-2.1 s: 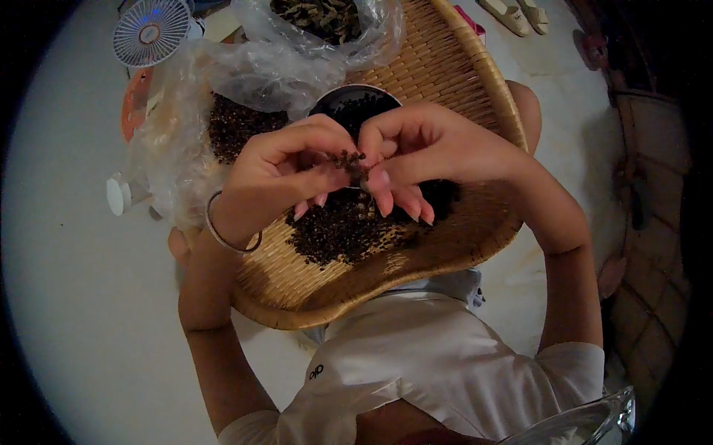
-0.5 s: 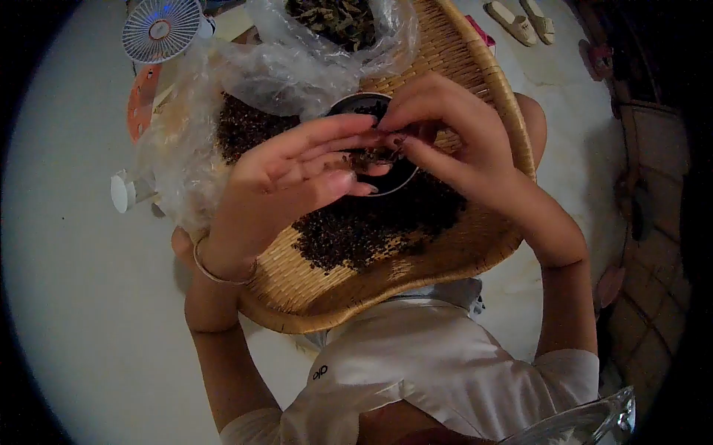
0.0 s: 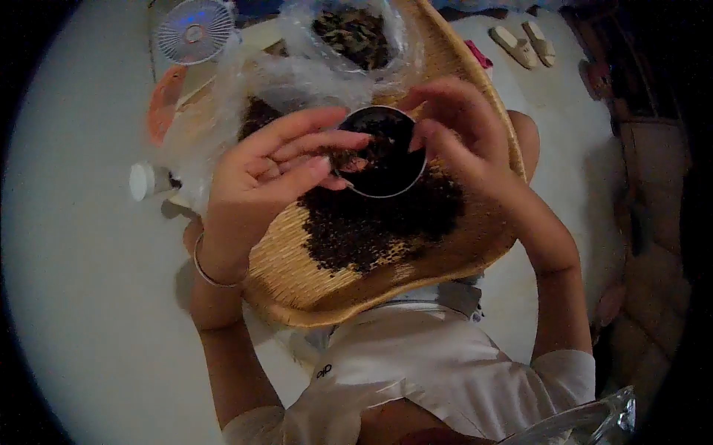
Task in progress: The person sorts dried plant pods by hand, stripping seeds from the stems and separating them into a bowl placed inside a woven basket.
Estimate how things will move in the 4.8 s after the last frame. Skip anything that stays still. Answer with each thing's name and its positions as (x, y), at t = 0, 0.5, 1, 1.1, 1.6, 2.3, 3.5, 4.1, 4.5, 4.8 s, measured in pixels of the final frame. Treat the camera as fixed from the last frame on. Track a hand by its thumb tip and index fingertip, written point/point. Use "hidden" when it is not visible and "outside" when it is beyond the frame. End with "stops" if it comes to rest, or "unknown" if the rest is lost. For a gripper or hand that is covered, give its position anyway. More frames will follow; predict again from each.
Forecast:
clear plastic bag of brown husks: (243, 111) (243, 111) (242, 137) (243, 131) (246, 136) (253, 127) stops
small cluster of dried pods: hidden hidden hidden hidden hidden hidden hidden (396, 176) (395, 160) (393, 158)
left hand: (322, 162)/(335, 113) (230, 179)/(231, 156) (269, 207)/(271, 199) (262, 206)/(264, 199) (212, 173)/(209, 166) (303, 235)/(302, 221) (324, 251)/(322, 242) (371, 183)/(367, 168) (366, 171)/(372, 153) (365, 175)/(373, 159)
right hand: (425, 130)/(409, 94) (460, 209)/(444, 199) (323, 167)/(312, 148) (315, 157)/(304, 141) (290, 124)/(295, 109) (440, 294)/(435, 284) (423, 263)/(403, 244) (412, 187)/(372, 163) (408, 159)/(371, 146) (407, 158)/(372, 146)

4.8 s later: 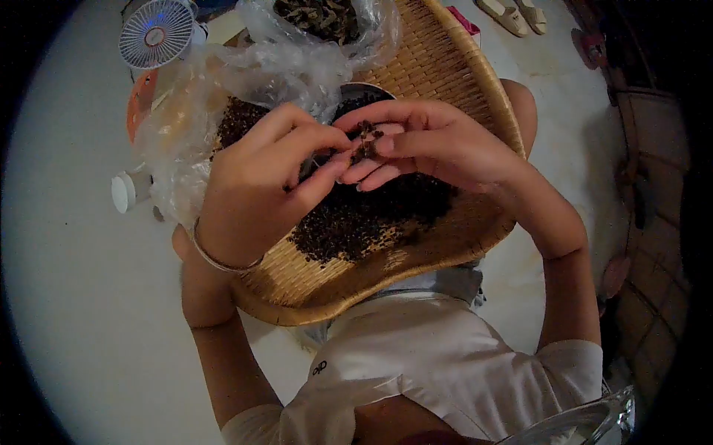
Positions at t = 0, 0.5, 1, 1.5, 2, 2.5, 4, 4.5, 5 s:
small cluster of dried pods: (364, 141) (364, 137) (366, 134) (364, 133) (362, 131) (360, 130) (367, 117) stops
left hand: (333, 165)/(339, 145) (335, 160)/(338, 146) (331, 156)/(335, 140) (348, 160)/(350, 133) (344, 146)/(343, 133) (344, 142)/(341, 131) (346, 135)/(346, 124) stops
right hand: (380, 140)/(340, 129) (376, 133)/(340, 128) (380, 130)/(344, 123) (378, 127)/(349, 134) (377, 123)/(349, 135) (377, 123)/(350, 134) (375, 128)/(345, 115) (377, 126)/(344, 111) (379, 126)/(346, 108)

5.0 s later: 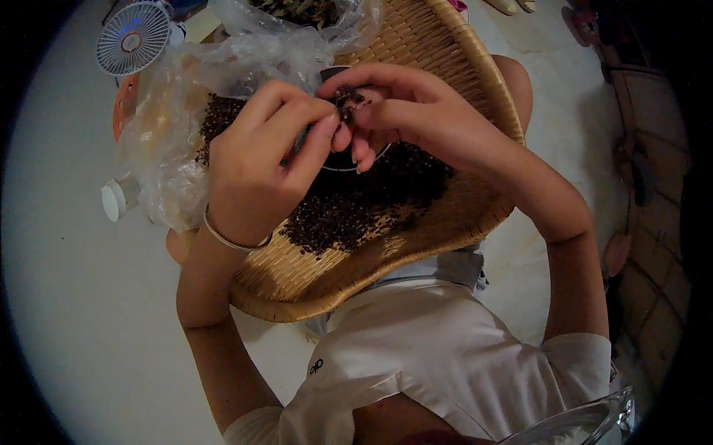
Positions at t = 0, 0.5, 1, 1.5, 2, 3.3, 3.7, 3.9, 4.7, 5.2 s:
small cluster of dried pods: (348, 102) (346, 108) (339, 103) (340, 108) (348, 117) (338, 119) (337, 125) (332, 122) (314, 128) hidden
left hand: (324, 121)/(325, 113) (319, 116)/(318, 109) (314, 109)/(314, 113) (307, 108)/(313, 99) (310, 120)/(325, 103) (311, 127)/(313, 105) (308, 132)/(313, 98) (308, 131)/(308, 94) (287, 132)/(293, 103) (210, 130)/(213, 107)
right hand: (359, 112)/(324, 95) (363, 130)/(322, 95) (360, 119)/(332, 93) (374, 88)/(330, 87) (367, 101)/(325, 101) (364, 111)/(329, 106) (361, 120)/(326, 107) (363, 117)/(326, 107) (377, 105)/(328, 99) (371, 61)/(320, 97)

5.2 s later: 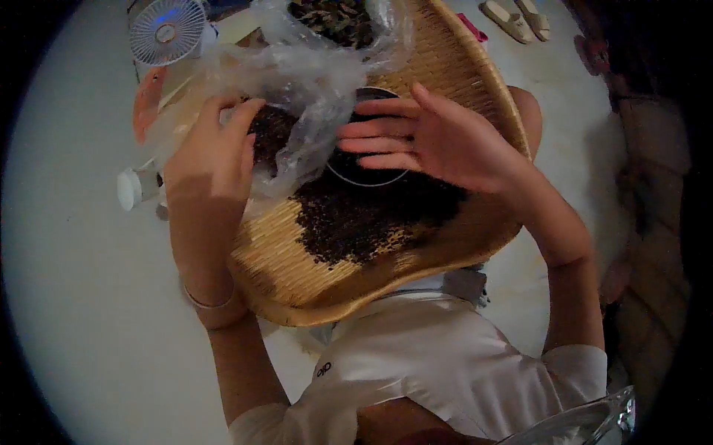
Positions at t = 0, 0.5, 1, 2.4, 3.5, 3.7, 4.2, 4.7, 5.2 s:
small cluster of dried pods: hidden hidden hidden hidden (369, 251) (380, 248) (391, 190) (389, 170) (390, 169)
left hand: (254, 129)/(261, 107) (392, 169)/(394, 152) (384, 162)/(385, 150) (236, 189)/(231, 165) (319, 235)/(317, 210) (348, 257)/(353, 235) (378, 191)/(376, 176) (375, 162)/(367, 158) (372, 145)/(370, 147)
right hand: (411, 85)/(358, 112) (425, 81)/(352, 130) (420, 85)/(346, 123) (345, 209)/(323, 203) (379, 258)/(374, 254) (392, 253)/(384, 249) (406, 190)/(392, 188) (399, 154)/(390, 165) (403, 152)/(392, 166)

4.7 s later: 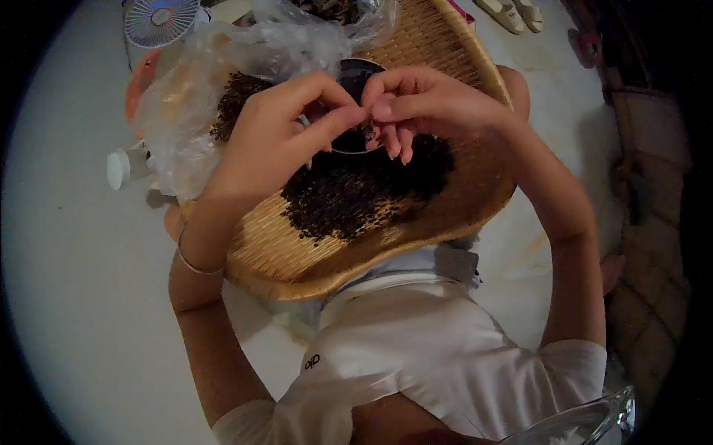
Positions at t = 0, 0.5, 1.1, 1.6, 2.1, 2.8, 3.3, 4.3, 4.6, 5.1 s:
small cluster of dried pods: (369, 125) (370, 124) (374, 121) (374, 83) (372, 113) hidden hidden hidden hidden hidden
left hand: (353, 115)/(346, 114) (350, 99)/(349, 104) (357, 99)/(357, 106) (328, 72)/(348, 82) (346, 87)/(355, 66) (321, 72)/(334, 58) (296, 83)/(324, 56) (319, 101)/(330, 75) (318, 97)/(328, 81) (330, 109)/(333, 72)
right hand: (378, 107)/(370, 121) (382, 106)/(372, 121) (383, 103)/(371, 119) (385, 72)/(370, 79) (389, 75)/(372, 71) (363, 152)/(345, 138) (334, 162)/(330, 153) (355, 62)/(330, 87) (349, 63)/(333, 88) (348, 62)/(330, 65)

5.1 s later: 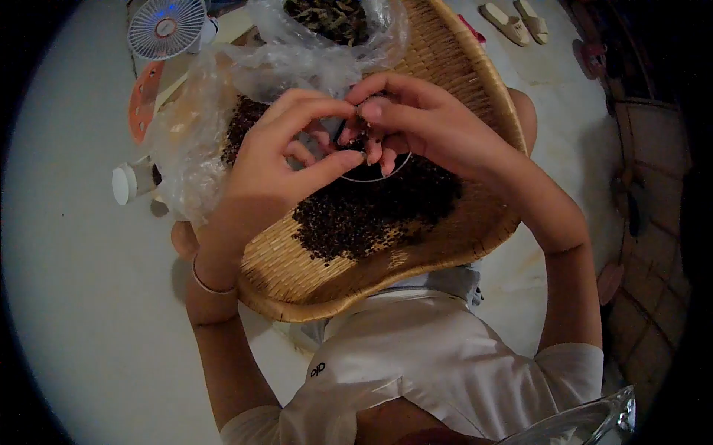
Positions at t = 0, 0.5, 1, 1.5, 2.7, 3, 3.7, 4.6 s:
small cluster of dried pods: (361, 133) (349, 113) (325, 106) hidden hidden hidden hidden hidden
left hand: (350, 156)/(352, 117) (327, 125)/(339, 102) (296, 108)/(313, 97) (204, 161)/(201, 140) (292, 246)/(290, 239) (296, 244)/(293, 236) (288, 251)/(282, 243) (296, 261)/(291, 253)
right hand: (368, 108)/(348, 106) (382, 97)/(343, 82) (384, 127)/(328, 91) (411, 268)/(413, 256) (421, 287)/(413, 281) (418, 292)/(411, 285) (414, 288)/(410, 280) (413, 289)/(412, 281)

